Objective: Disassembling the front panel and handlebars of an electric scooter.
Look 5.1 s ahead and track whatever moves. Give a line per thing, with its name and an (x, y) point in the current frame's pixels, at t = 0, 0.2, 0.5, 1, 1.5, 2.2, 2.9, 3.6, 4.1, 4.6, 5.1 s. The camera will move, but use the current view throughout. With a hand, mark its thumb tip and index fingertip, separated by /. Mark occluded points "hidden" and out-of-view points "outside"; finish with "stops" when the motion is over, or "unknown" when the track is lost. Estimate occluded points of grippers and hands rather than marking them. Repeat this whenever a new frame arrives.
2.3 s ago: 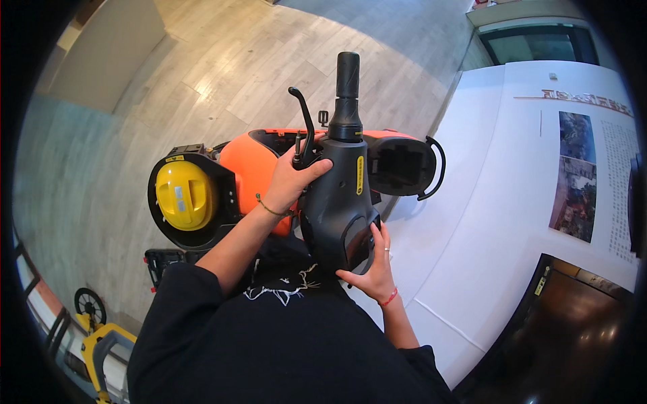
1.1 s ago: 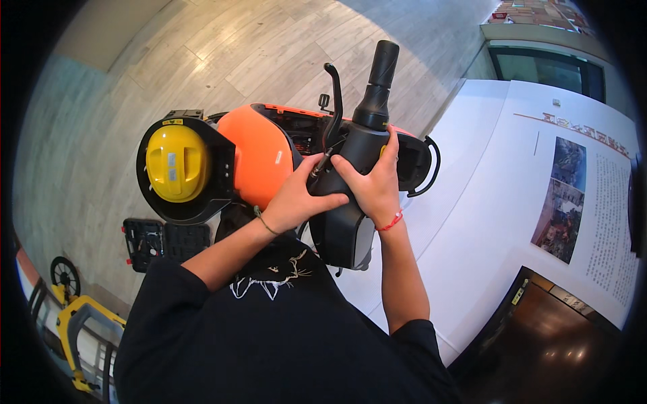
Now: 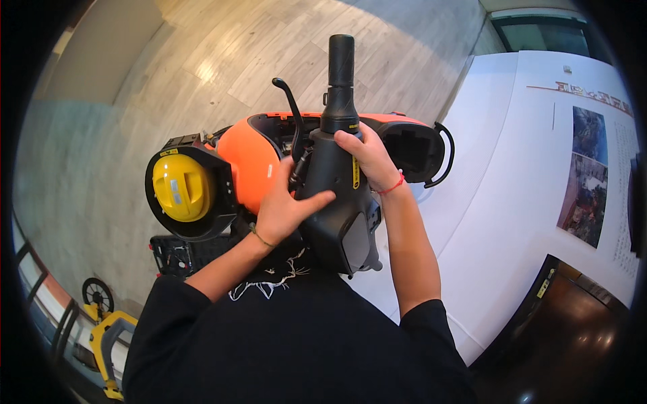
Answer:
black handlebar cover with yellow sticker: (339, 202) (332, 204) (335, 205) (330, 207) (335, 211) (396, 260) (395, 273) stops
black-handled screwdriver: (300, 168) (287, 132) (286, 123) (274, 163) (276, 188) (302, 208) (302, 156) (299, 161) (289, 159) (293, 158) (275, 163)
small metal clip: hidden hidden hidden hidden hidden (333, 179) (324, 168) (324, 166) (324, 169) (325, 170) hidden
left hand: (332, 196)/(304, 158) (330, 158)/(307, 124) (326, 149)/(307, 125) (300, 171)/(287, 152) (295, 194)/(287, 179) (338, 218)/(336, 202) (324, 174)/(319, 160) (317, 169)/(310, 163) (316, 168)/(314, 170) (321, 166)/(318, 171) (302, 167)/(302, 167)
right hand: (336, 133)/(330, 128) (331, 131)/(325, 129) (328, 131)/(320, 130) (319, 190)/(344, 140) (316, 198)/(363, 145) (382, 277)/(422, 198) (370, 298)/(420, 220) stops

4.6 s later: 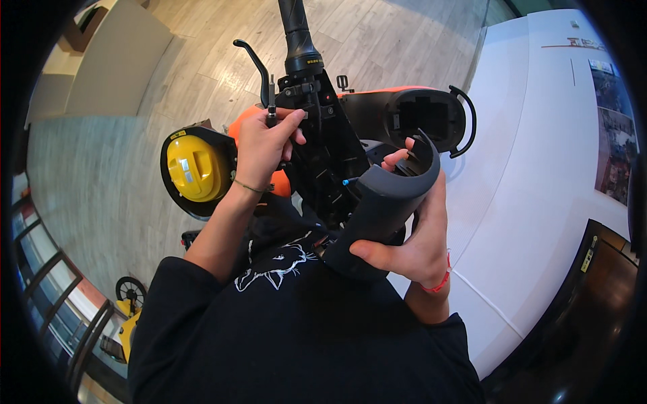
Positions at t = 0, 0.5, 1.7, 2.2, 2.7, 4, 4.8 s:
black handlebar cover with yellow sticker: (384, 212) (386, 210) (386, 209) (387, 209) (385, 204) (374, 195) (363, 193)
black-handled screwdriver: (272, 109) (252, 114) (267, 117) (271, 117) (267, 120) (282, 111) (276, 110)
left hand: (301, 113)/(301, 121) (277, 113)/(282, 116) (286, 117)/(293, 118) (292, 113)/(297, 117) (290, 117)/(295, 122) (302, 115)/(303, 118) (294, 112)/(298, 116)
right hand: (353, 249)/(409, 148) (356, 248)/(413, 146) (356, 248)/(412, 144) (357, 248)/(413, 145) (356, 243)/(413, 140) (349, 220)/(412, 130) (338, 204)/(404, 127)

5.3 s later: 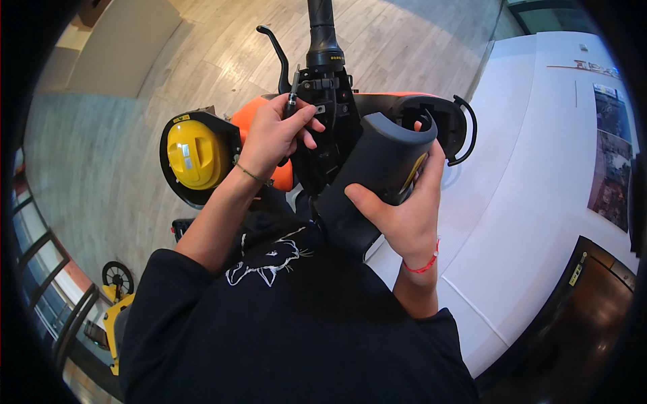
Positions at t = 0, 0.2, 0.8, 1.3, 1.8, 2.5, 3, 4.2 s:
black handlebar cover with yellow sticker: (372, 184) (374, 182) (355, 180) (356, 183) (357, 184) (350, 185) (355, 177) (334, 154)
black-handled screwdriver: (291, 101) (293, 100) (300, 100) (299, 98) (303, 102) (305, 104) (278, 142) (274, 123)
left hand: (313, 106)/(312, 112) (313, 105)/(313, 111) (317, 108)/(316, 114) (318, 104)/(316, 110) (321, 111)/(318, 115) (323, 109)/(315, 114) (308, 147)/(306, 137) (306, 137)/(289, 117)
right hand: (350, 192)/(416, 130) (352, 192)/(416, 130) (340, 172)/(406, 122) (342, 175)/(409, 125) (340, 176)/(408, 126) (334, 179)/(402, 125) (380, 148)/(398, 123) (344, 94)/(357, 86)

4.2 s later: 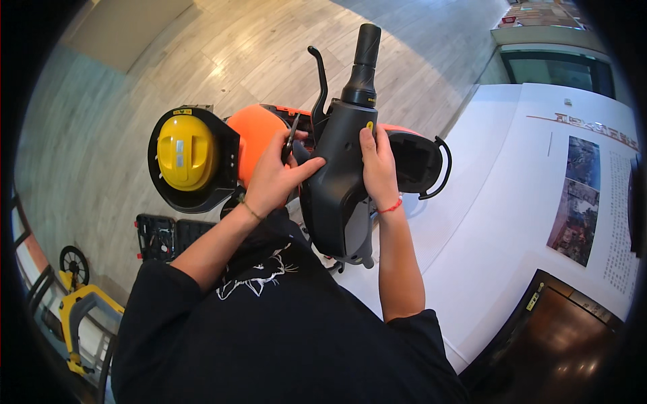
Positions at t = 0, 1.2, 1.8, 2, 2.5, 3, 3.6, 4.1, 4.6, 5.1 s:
black handlebar cover with yellow sticker: (341, 184) (341, 183) (340, 182) (335, 178) (317, 187) (313, 190) (315, 192) (315, 184) (326, 185) (345, 178)
black-handled screwdriver: (289, 143) (304, 164) (321, 103) (317, 101) (271, 138) hidden hidden hidden (281, 112) (317, 118)
left hand: (319, 164)/(303, 140) (328, 186)/(317, 162) (350, 119)/(327, 109) (342, 113)/(325, 106) (277, 119)/(286, 125) (279, 204)/(282, 197) (286, 222)/(282, 215) (293, 225)/(284, 212) (299, 120)/(285, 112) (348, 138)/(325, 116)
right hand: (362, 131)/(367, 123) (331, 134)/(372, 115) (354, 147)/(350, 142) (353, 145)/(349, 140) (371, 230)/(370, 215) (349, 246)/(337, 226) (349, 240)/(340, 213) (343, 225)/(339, 201) (356, 146)/(359, 124) (345, 127)/(342, 121)

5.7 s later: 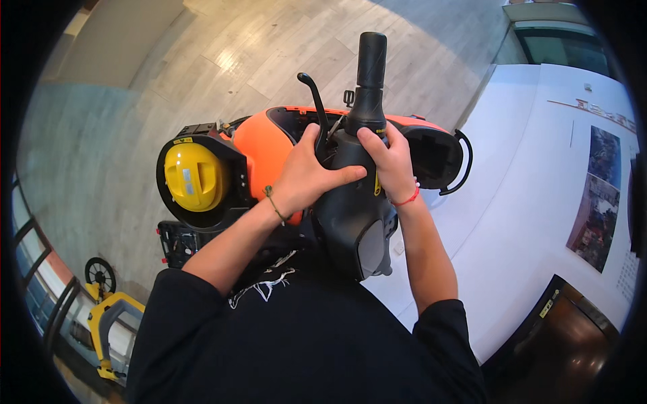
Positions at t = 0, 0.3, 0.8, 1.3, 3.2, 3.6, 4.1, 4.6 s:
black-handled screwdriver: (330, 136) (328, 133) (303, 199) (288, 203) (284, 263) (306, 292) (295, 277) (282, 259)
left hand: (363, 173)/(333, 141) (354, 166)/(331, 139) (337, 222)/(313, 187) (312, 217)/(300, 199) (295, 254)/(290, 258) (323, 287)/(320, 287) (293, 258)/(289, 258) (286, 210)/(284, 208)
right hand: (361, 134)/(359, 129) (363, 127)/(359, 121) (356, 174)/(362, 152) (390, 197)/(391, 173) (286, 286)/(284, 281) (292, 294)/(286, 290) (293, 280)/(291, 277) (281, 262)/(281, 256)

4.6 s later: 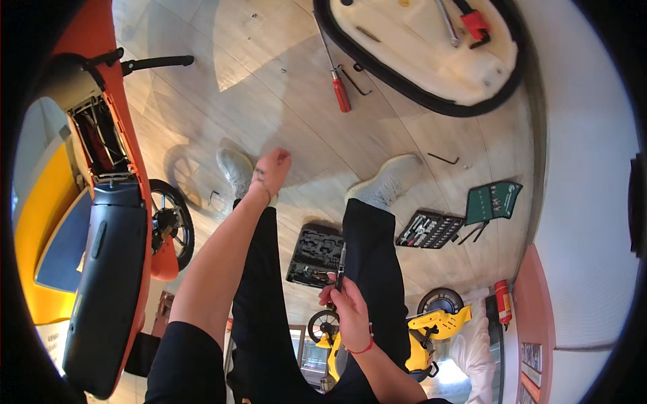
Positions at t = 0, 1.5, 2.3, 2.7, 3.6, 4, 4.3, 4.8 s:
black-handled screwdriver: (340, 278) (296, 267) (333, 275) (301, 297) (288, 247) (283, 253) (293, 250) (338, 259)
left hand: (289, 156)/(288, 155) (361, 59)/(361, 59) (241, 199)/(236, 190) (243, 248)/(234, 238) (214, 304)/(212, 283) (217, 350)/(200, 315) (230, 353)/(225, 318) (181, 331)/(171, 306)
right hand: (335, 293)/(330, 277) (296, 277)/(290, 267) (325, 288)/(321, 278) (296, 299)/(296, 297) (279, 258)/(277, 253) (279, 251)/(265, 260) (290, 249)/(275, 257) (342, 257)/(324, 257)

